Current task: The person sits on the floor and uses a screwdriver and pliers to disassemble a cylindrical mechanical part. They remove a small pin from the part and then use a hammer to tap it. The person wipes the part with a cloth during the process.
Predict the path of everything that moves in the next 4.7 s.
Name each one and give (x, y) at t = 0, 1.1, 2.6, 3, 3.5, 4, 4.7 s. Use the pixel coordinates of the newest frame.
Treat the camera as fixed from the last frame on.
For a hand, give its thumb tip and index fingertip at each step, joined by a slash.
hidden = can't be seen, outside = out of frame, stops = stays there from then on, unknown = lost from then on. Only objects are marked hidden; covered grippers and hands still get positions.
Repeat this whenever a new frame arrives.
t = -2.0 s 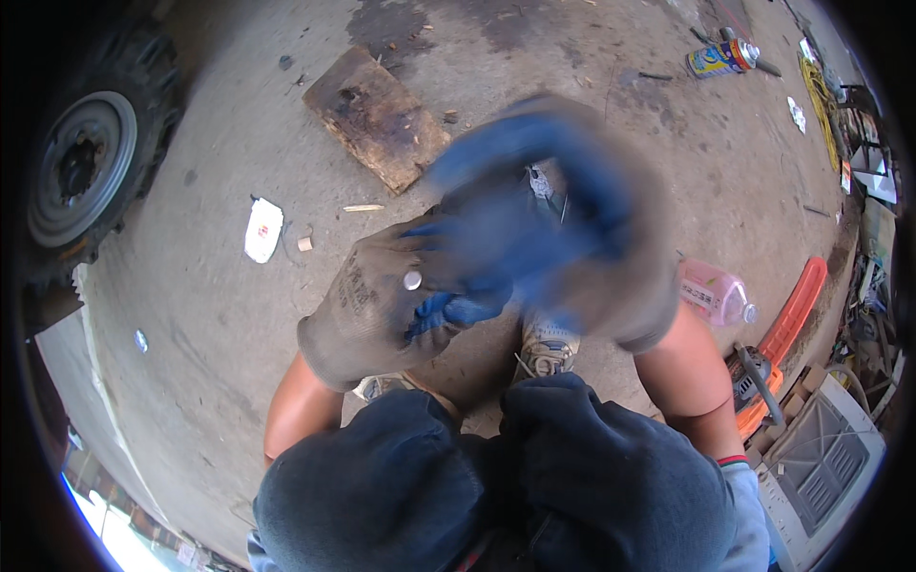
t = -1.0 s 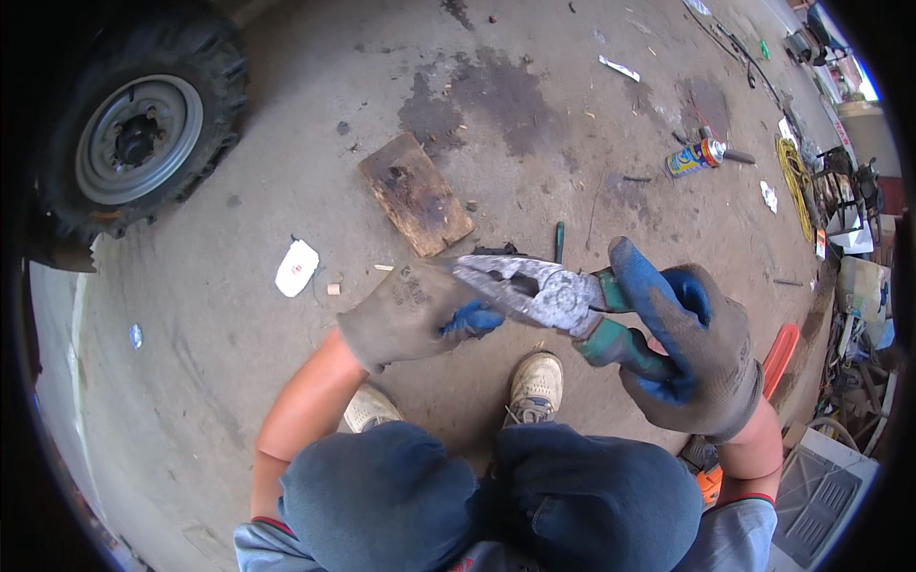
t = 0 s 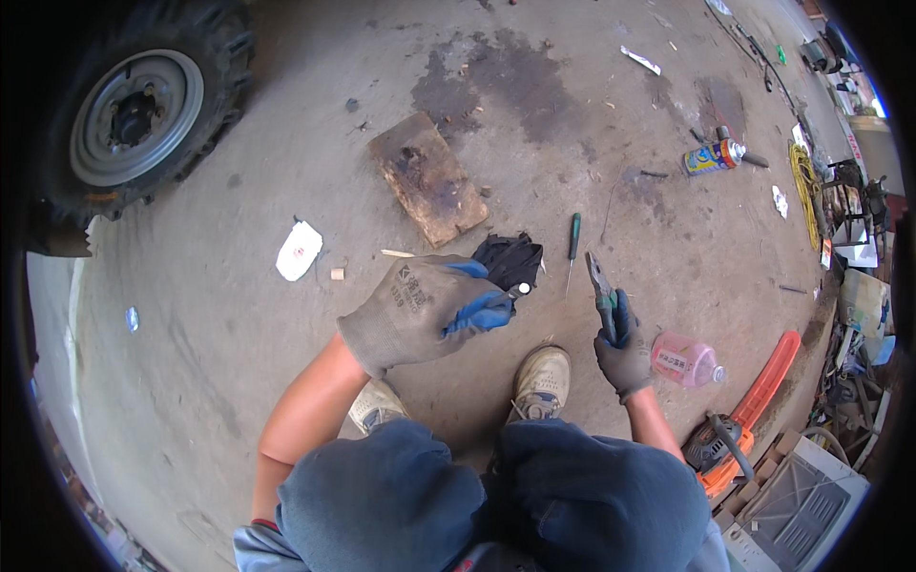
green-handled pliers: (604, 297) (577, 295) stops
long steel screwdriver rod: (518, 290) (535, 322) (525, 333) (553, 347) (504, 339) (547, 311) (531, 324)
cylindrical metal shaft part: hidden (481, 314) (472, 327) (470, 330) (467, 318) (470, 331) (466, 335)
left hand: (472, 321)/(492, 293) (452, 330)/(450, 292) (476, 325)/(475, 299) stops
right hand: (602, 334)/(620, 291) (552, 356)/(547, 312) (519, 366)/(484, 316) (535, 368)/(513, 320) (518, 360)/(481, 325) (523, 351)/(504, 314) (541, 365)/(559, 314)

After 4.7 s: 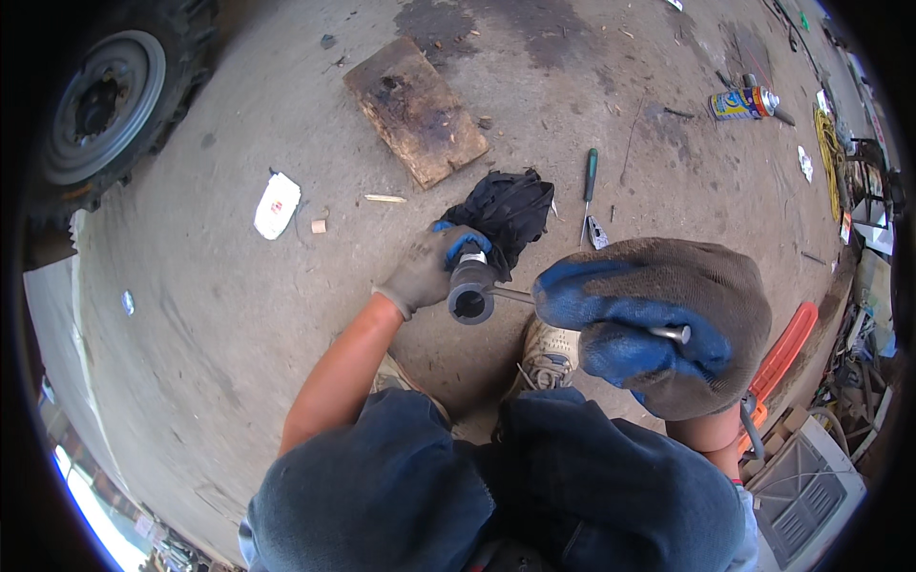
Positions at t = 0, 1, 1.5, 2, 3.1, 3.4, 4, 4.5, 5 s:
long steel screwdriver rod: (551, 303) (565, 303) (564, 306) (506, 313) (546, 285) (525, 289) (558, 317) (559, 329) (567, 329)
cylindrical metal shaft part: (471, 287) (469, 282) (473, 281) (473, 282) (490, 275) (473, 284) (464, 282) (468, 297) (484, 294)
left hand: (481, 271)/(482, 244) (481, 273)/(483, 244) (482, 272)/(483, 243) (480, 277)/(481, 241) (469, 273)/(479, 229) (470, 274)/(482, 237) (481, 272)/(479, 233) (480, 273)/(466, 233) (484, 274)/(469, 234)
right hand: (563, 371)/(591, 287) (634, 368)/(627, 290) (639, 360)/(634, 290) (533, 396)/(542, 330) (572, 345)/(581, 297) (559, 365)/(552, 313) (588, 421)/(595, 337) (591, 426)/(607, 349) (589, 410)/(609, 341)

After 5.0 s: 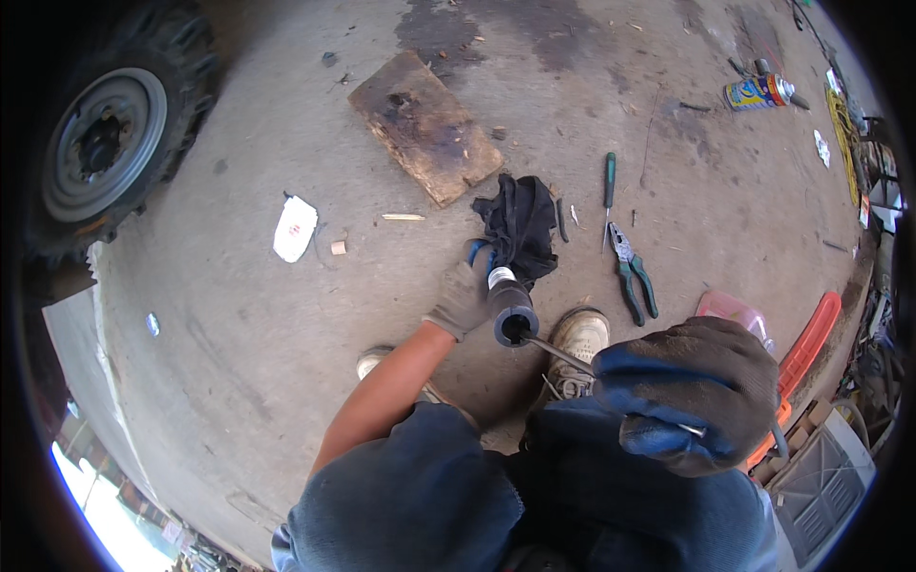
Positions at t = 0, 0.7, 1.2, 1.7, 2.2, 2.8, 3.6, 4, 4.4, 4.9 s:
long steel screwdriver rod: (587, 368) (578, 365) (646, 341) (678, 309) (660, 301) (648, 303) (691, 328) (593, 329) (637, 355) (620, 303)
cylindrical metal shaft part: (510, 306) (527, 308) (509, 308) (508, 318) (508, 322) (510, 325) (506, 320) (511, 314) (509, 306) (532, 286)
left hand: (509, 286)/(492, 246) (511, 288)/(499, 248) (509, 289)/(490, 253) (509, 289)/(493, 251) (511, 292)/(494, 251) (510, 292)/(494, 254) (505, 291)/(490, 255) (509, 290)/(494, 253) (510, 287)/(497, 251) (490, 331)/(501, 247)
right hand: (606, 445)/(627, 380) (599, 450)/(596, 398) (719, 417)/(694, 371) (744, 296)/(720, 290) (700, 301)/(703, 288) (675, 295)/(664, 291) (757, 329)/(731, 303) (637, 387)/(633, 328) (601, 389)/(587, 308) (600, 348)/(575, 273)

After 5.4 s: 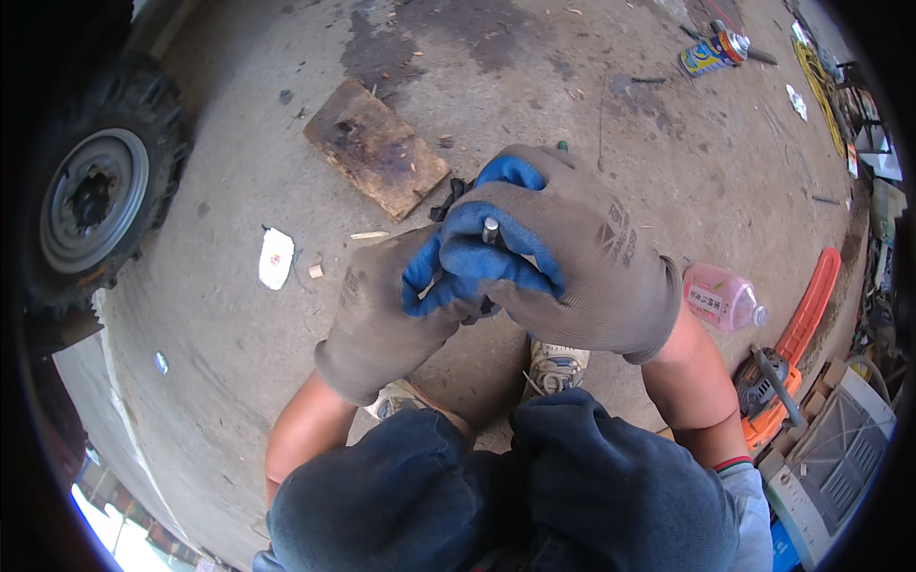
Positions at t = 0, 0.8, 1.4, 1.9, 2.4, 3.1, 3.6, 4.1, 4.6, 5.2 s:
green-handled pliers: (594, 241) (602, 243) (432, 248) (496, 247) (482, 237) (481, 285) (729, 313) hidden (593, 211) (612, 236)
long steel screwdriver rod: (490, 232) (436, 252) (445, 227) (446, 269) (441, 289) (458, 268) (470, 253) (467, 248) (447, 284) (479, 311)
left hand: (468, 294)/(462, 255) (441, 300)/(446, 256) (425, 275)/(435, 238) (436, 311)/(442, 268) (439, 316)/(447, 277) (455, 313)/(460, 281) (439, 309)/(454, 271) (443, 298)/(457, 263) (437, 319)/(440, 282) (445, 338)/(456, 287)
right hand: (488, 264)/(458, 198) (604, 278)/(622, 236) (594, 310)/(490, 129) (488, 327)/(482, 254) (485, 316)/(474, 248) (616, 335)/(524, 189) (685, 307)/(652, 109) unknown

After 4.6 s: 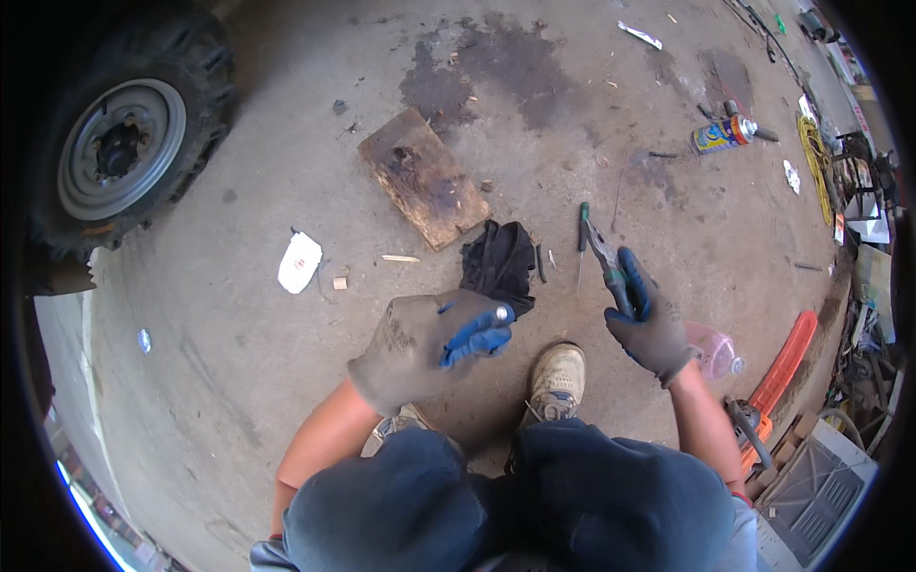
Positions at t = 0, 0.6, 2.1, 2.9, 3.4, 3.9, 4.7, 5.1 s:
green-handled pliers: (610, 269) (615, 291) hidden (656, 294) (619, 308) stops
long steel screwdriver rod: (499, 315) (523, 340) (531, 283) (531, 311) (552, 311) (584, 360) (634, 354) (635, 352)
cylindrical metal shaft part: hidden hidden hidden hidden (505, 300) (490, 347) (500, 352) (499, 352)
black cloth rag: (499, 263) (499, 263) (499, 263) (499, 263) (499, 263) (511, 277) stops
left hand: (484, 343)/(495, 312) (488, 360)/(509, 317) (494, 324)/(517, 285) (503, 339)/(516, 297) (484, 337)/(464, 268) (498, 333)/(493, 298) stops
right hand: (617, 315)/(629, 253) (607, 330)/(627, 287) (748, 292)/(763, 134) (565, 343)/(569, 269) (555, 346)/(547, 299) (616, 395)/(615, 358) (687, 341)/(676, 339) (683, 341)/(671, 334)

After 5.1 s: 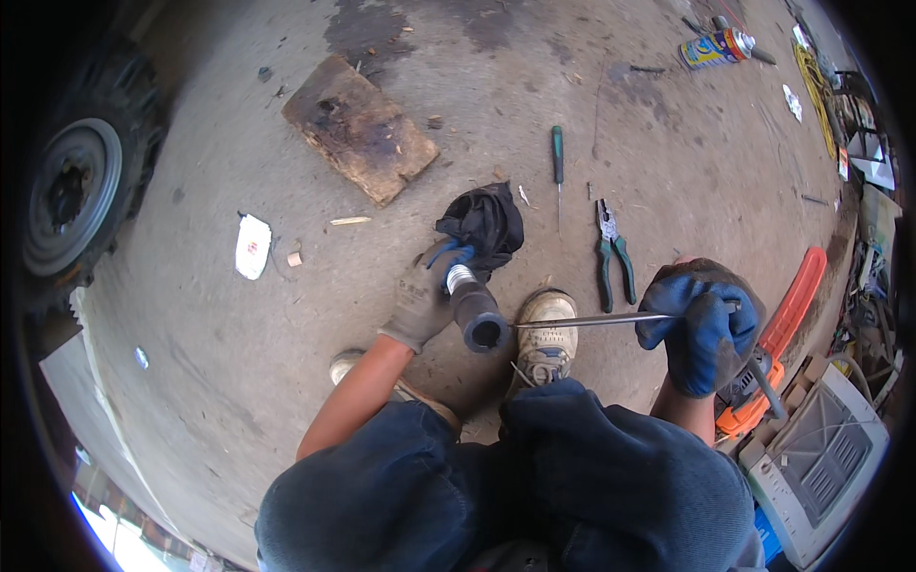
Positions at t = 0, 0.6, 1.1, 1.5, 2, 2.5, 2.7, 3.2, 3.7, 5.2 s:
right hand: (690, 305)/(674, 292) (687, 303)/(672, 291) (686, 306)/(672, 290) (690, 310)/(672, 289) (685, 315)/(672, 282) (677, 323)/(664, 281) (674, 321)/(666, 279) (667, 326)/(661, 283) (671, 334)/(661, 285) (663, 330)/(665, 290)

